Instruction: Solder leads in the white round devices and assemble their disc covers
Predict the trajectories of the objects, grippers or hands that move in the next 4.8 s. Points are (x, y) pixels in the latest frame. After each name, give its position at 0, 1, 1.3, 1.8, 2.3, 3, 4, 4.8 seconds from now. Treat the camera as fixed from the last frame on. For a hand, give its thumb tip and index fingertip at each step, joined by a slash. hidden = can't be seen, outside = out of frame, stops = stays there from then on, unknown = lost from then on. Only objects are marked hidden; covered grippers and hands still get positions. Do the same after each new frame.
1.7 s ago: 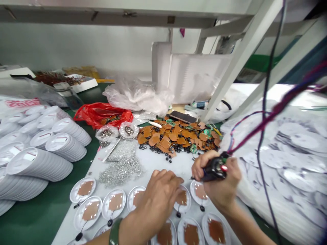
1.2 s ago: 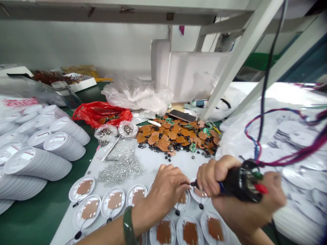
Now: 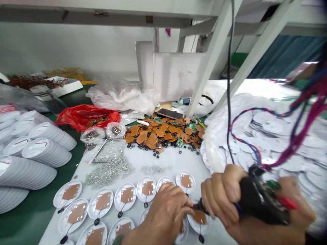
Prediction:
black corded soldering tool: (251, 197) (242, 203) (238, 205) (229, 182) (193, 156) (220, 168) (240, 210) (230, 222)
left hand: (195, 205)/(192, 213) (202, 223)/(201, 223) (202, 223)/(201, 224) (198, 219)/(199, 224) (168, 184)/(173, 188) (178, 185)/(177, 187) (204, 222)/(201, 225) (178, 201)/(188, 202)
right hand: (288, 169)/(242, 202) (261, 187)/(227, 204) (248, 188)/(221, 206) (257, 165)/(217, 181) (207, 143)/(185, 155) (256, 143)/(215, 169) (254, 194)/(223, 214) (243, 201)/(211, 225)

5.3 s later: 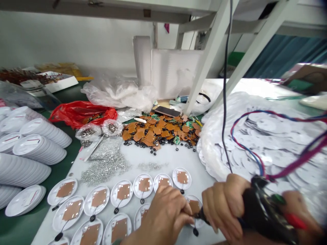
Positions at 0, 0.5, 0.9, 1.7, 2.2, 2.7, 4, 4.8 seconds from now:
black corded soldering tool: (258, 211) (254, 209) (232, 204) (194, 150) (171, 140) (187, 145) (218, 187) (207, 187)
left hand: (195, 216)/(188, 216) (198, 217)/(199, 212) (193, 220)/(195, 216) (194, 213)/(192, 216) (162, 175)/(168, 172) (174, 175)/(172, 178) (195, 212)/(191, 214) (193, 207)/(189, 216)
right hand: (300, 195)/(244, 216) (284, 187)/(237, 214) (244, 189)/(217, 209) (220, 143)/(191, 154) (207, 136)/(182, 149) (232, 136)/(198, 157) (228, 170)/(204, 190) (217, 172)/(198, 194)

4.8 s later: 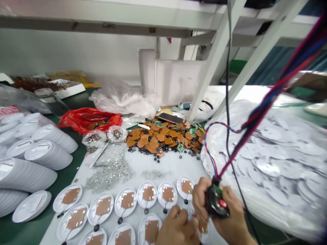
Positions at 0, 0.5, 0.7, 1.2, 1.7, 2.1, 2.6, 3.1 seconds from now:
black corded soldering tool: (216, 200) (180, 123) (172, 117) (161, 123) (166, 136) stops
right hand: (223, 183)/(205, 206) (181, 122)/(177, 124) (169, 115)/(170, 113) (159, 128)/(164, 119) (186, 178)/(183, 184) (182, 193)/(186, 201) (186, 193)/(182, 195) (184, 190)/(183, 194)

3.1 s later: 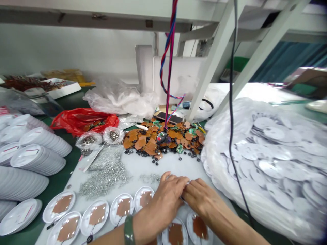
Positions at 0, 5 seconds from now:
left hand: (177, 198)/(192, 187) (148, 226)/(167, 196)
right hand: (184, 195)/(182, 199) (177, 225)/(165, 225)

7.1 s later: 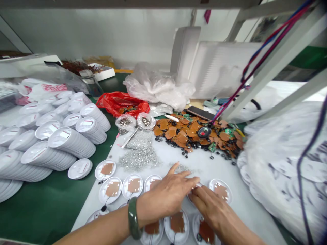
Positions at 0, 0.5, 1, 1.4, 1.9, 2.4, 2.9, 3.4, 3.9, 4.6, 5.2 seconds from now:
left hand: (180, 193)/(202, 184) (178, 192)/(200, 176) (165, 193)/(179, 174) (168, 193)/(180, 176) (168, 189)/(180, 176) (166, 188)/(181, 177) (167, 188)/(182, 175) (166, 187)/(181, 177) (168, 208)/(185, 189) (176, 207)/(185, 180) (181, 232)/(174, 207)
right hand: (201, 201)/(188, 199) (199, 205)/(186, 200) (199, 196)/(193, 198) (202, 206)/(189, 201) (172, 197)/(172, 202) (173, 190)/(171, 194) (168, 188)/(168, 191) (169, 190)/(170, 197) (180, 214)/(171, 213) (185, 196)/(179, 190) (180, 201)/(177, 190)

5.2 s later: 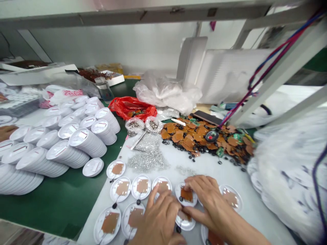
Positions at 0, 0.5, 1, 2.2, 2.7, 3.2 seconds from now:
left hand: (189, 236)/(182, 211) (175, 228)/(178, 238) (178, 194)/(187, 182) (177, 224)/(186, 204) (177, 223)/(186, 202) (184, 230)/(186, 202)
right hand: (188, 205)/(185, 193) (186, 203)/(186, 191) (185, 196)/(183, 201) unknown

